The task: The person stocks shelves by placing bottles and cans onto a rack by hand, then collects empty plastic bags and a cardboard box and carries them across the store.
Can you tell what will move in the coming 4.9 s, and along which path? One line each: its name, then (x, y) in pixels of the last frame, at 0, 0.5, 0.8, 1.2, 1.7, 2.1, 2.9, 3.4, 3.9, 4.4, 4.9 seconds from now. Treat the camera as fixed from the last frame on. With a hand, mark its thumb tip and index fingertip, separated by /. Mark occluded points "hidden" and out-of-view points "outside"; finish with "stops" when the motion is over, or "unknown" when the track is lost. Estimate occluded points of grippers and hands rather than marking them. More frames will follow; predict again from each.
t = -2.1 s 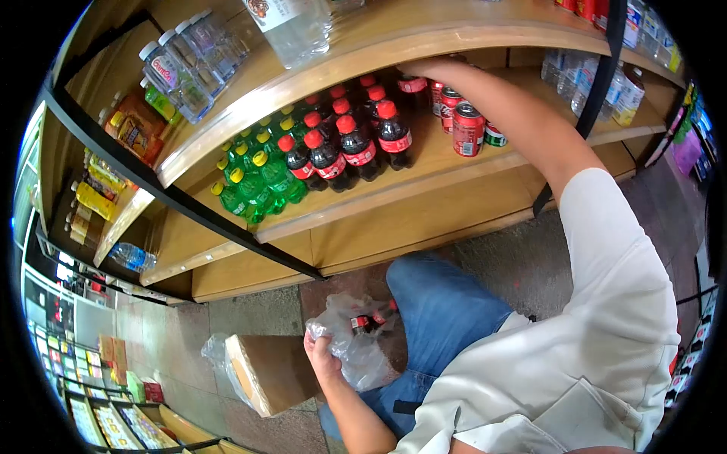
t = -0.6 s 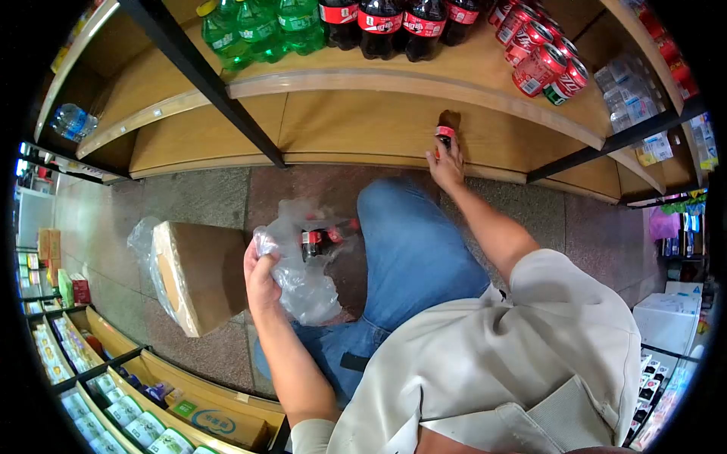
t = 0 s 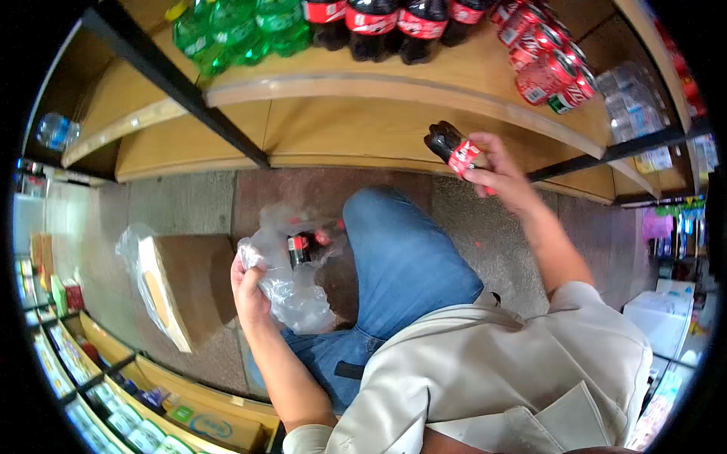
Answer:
small cola bottle: (459, 154) (543, 4) outside hidden hidden hidden hidden hidden hidden hidden hidden
small cola bottle: (299, 249) (299, 249) (299, 249) (299, 249) (298, 256) (297, 263) (464, 33) stops
small cola bottle: (326, 234) (326, 234) (326, 234) (326, 234) (326, 234) (326, 234) (326, 234) hidden hidden hidden (304, 252)
crumpled clear plastic bag: (291, 276) (292, 268) (300, 275) (293, 314) (290, 291) (277, 292) (291, 284) (302, 286) (295, 253) (277, 241) (302, 235)
left hand: (262, 270)/(258, 245) (259, 251)/(256, 234) (263, 259)/(260, 241) (264, 276)/(259, 246) (264, 301)/(267, 273) (240, 274)/(239, 253) (258, 271)/(258, 245) (260, 287)/(260, 256) (285, 254)/(268, 230) (282, 230)/(231, 226) (276, 220)/(263, 218)
right hand: (467, 174)/(467, 142) (540, 12)/(555, 21) outside (475, 26)/(465, 17) (300, 238)/(288, 227) (313, 270)/(301, 244) (486, 36)/outside (323, 253)/(319, 248) (321, 240)/(323, 237) (306, 240)/(305, 245) (323, 281)/(306, 246)

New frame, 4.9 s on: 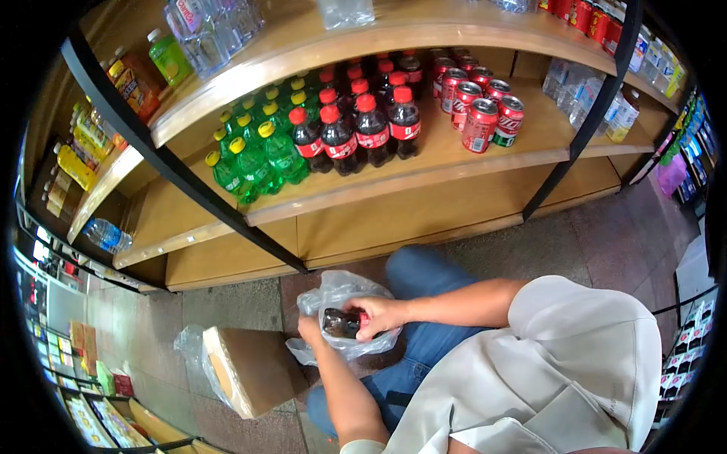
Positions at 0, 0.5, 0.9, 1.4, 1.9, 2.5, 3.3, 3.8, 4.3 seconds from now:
small cola bottle: (343, 323) (479, 131) (434, 87) (416, 89) (415, 90) (415, 90) hidden hidden hidden
crumpled clear plastic bag: (344, 318) (362, 323) (365, 318) (365, 322) (364, 326) (368, 332) (347, 323) (338, 378) (256, 434)
left hand: (320, 309)/(308, 309) (336, 319)/(318, 317) (341, 315)/(323, 316) (344, 320)/(324, 320) (349, 329)/(331, 325) (354, 333)/(340, 327) (315, 336)/(292, 329) (319, 396)/(315, 391) (238, 428)/(227, 438)
right hand: (360, 338)/(342, 316) (496, 134)/(470, 108) (446, 105)/(436, 80) (407, 76)/(409, 58) (517, 71)/(513, 64) (486, 68)/(469, 62) (454, 87)/(438, 80) (477, 118)/(469, 101) (402, 334)/(403, 329)

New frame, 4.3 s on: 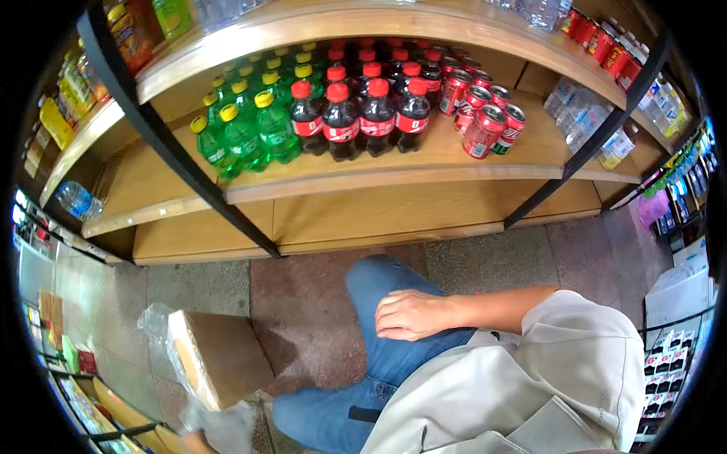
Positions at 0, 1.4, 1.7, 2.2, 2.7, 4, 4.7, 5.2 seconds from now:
crumpled clear plastic bag: (222, 426) (168, 373) stops
plastic-wrapped cardboard can tray: (219, 356) (325, 340) (320, 343) (310, 343) (328, 348) (328, 345) (327, 347) (328, 340)
left hand: (203, 417)/(192, 428) (388, 334)/(388, 327) (378, 344)/(380, 338) (347, 377)/(343, 370) (350, 371)/(343, 359) (359, 367)/(353, 340) (360, 377)/(346, 361) (354, 371)/(334, 357)
right hand: (385, 335)/(386, 329) (298, 346)/(276, 341) (280, 338)/(264, 335) (289, 338)/(289, 334) (291, 333)/(290, 327) (304, 332)/(297, 323) (320, 359)/(307, 352) (324, 319)/(269, 279)

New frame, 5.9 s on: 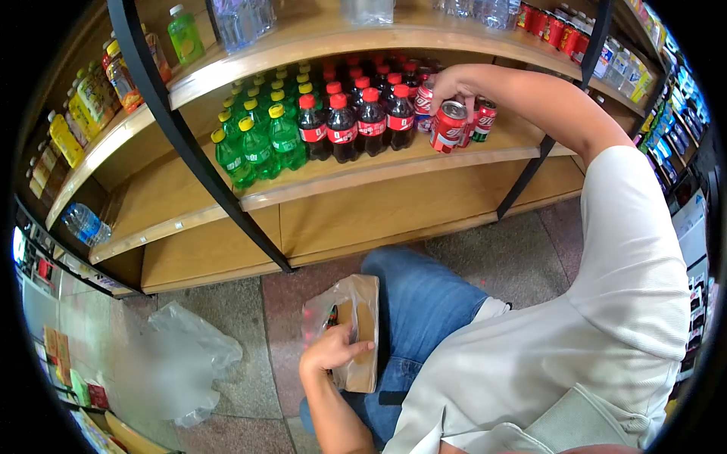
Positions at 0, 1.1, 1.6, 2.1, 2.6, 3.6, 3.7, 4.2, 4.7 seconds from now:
plastic-wrapped cardboard can tray: (344, 331) (337, 334) (344, 347) (338, 350) (335, 355) (349, 314) stops
pair of red cola cans: hidden hidden hidden hidden hidden (524, 126) (509, 109) hidden hidden
left hand: (370, 346)/(358, 332) (385, 331)/(380, 330) (416, 342)/(408, 332) (409, 338)/(408, 340) (404, 355)/(388, 352) (360, 330)/(356, 324) (366, 328)/(360, 324) (372, 321)/(355, 329) (375, 329)/(359, 334)
right hand: (430, 113)/(432, 103) (389, 190)/(386, 187) (325, 366)/(304, 357) (328, 363)/(313, 353) (341, 362)/(326, 369) (519, 117)/(513, 92) (504, 101)/(502, 88) (462, 92)/(462, 89) (473, 80)/(470, 75)

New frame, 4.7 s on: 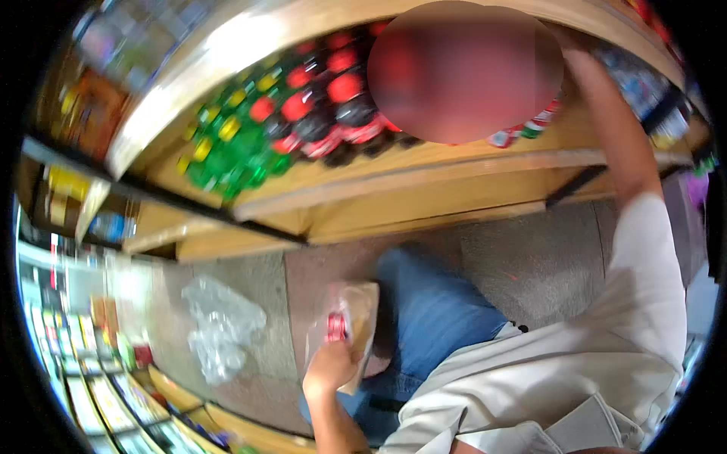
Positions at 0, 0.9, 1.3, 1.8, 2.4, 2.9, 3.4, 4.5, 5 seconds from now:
plastic-wrapped cardboard can tray: (344, 331) (344, 355) (336, 354) (336, 354) (356, 350) (357, 328) (354, 327) (359, 331) (353, 331)
pair of red cola cans: hidden hidden hidden hidden (302, 358) (604, 132) (550, 68) hidden hidden
left hand: (361, 354)/(347, 353) (392, 371)/(389, 361) (391, 379)/(394, 375) (396, 382)/(391, 377) (380, 374)/(362, 362) (378, 361)/(358, 352) (381, 362)/(363, 355) (413, 354)/(413, 351) (387, 362)/(383, 361)
right hand: (530, 38)/(526, 29) (339, 339)/(339, 333) (330, 335)/(329, 317) (306, 363)/(314, 351) (323, 362)/(288, 345) (579, 89)/(590, 60) (543, 27)/(542, 32) (350, 324)/(353, 318) (344, 334)/(347, 326)

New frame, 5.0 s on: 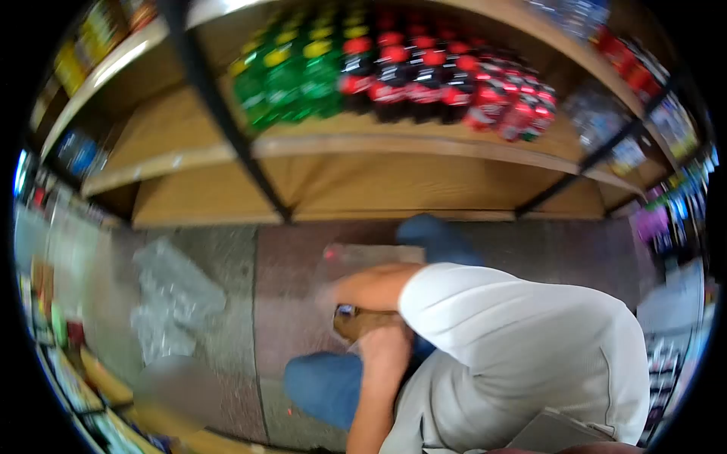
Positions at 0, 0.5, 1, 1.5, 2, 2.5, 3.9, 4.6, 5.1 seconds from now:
plastic-wrapped cardboard can tray: (366, 293) (369, 276) (381, 279) (376, 278) (378, 274) (378, 303) (362, 278) stops
red cola can: hidden (512, 177) (551, 122) (549, 118) (549, 118) (549, 118) (549, 118) (549, 118) hidden
red cola can with green and yellow base: hidden hidden hidden hidden hidden hidden (595, 146) (539, 88) hidden
left hand: (404, 325)/(397, 326) (395, 321)/(375, 326) (405, 318)/(378, 319) (394, 320)/(376, 313) (407, 313)/(392, 312) (464, 329)/(460, 337) (385, 326)/(364, 324) (393, 316)/(373, 313) (387, 320)/(366, 311)
right hand: (327, 316)/(329, 309) (513, 213)/(493, 168) (546, 128)/(559, 114) (549, 128)/(546, 110) (528, 170)/(518, 172) (355, 310)/(354, 301) (604, 143)/(584, 143) (529, 80)/(534, 79) (529, 71)/(527, 71)

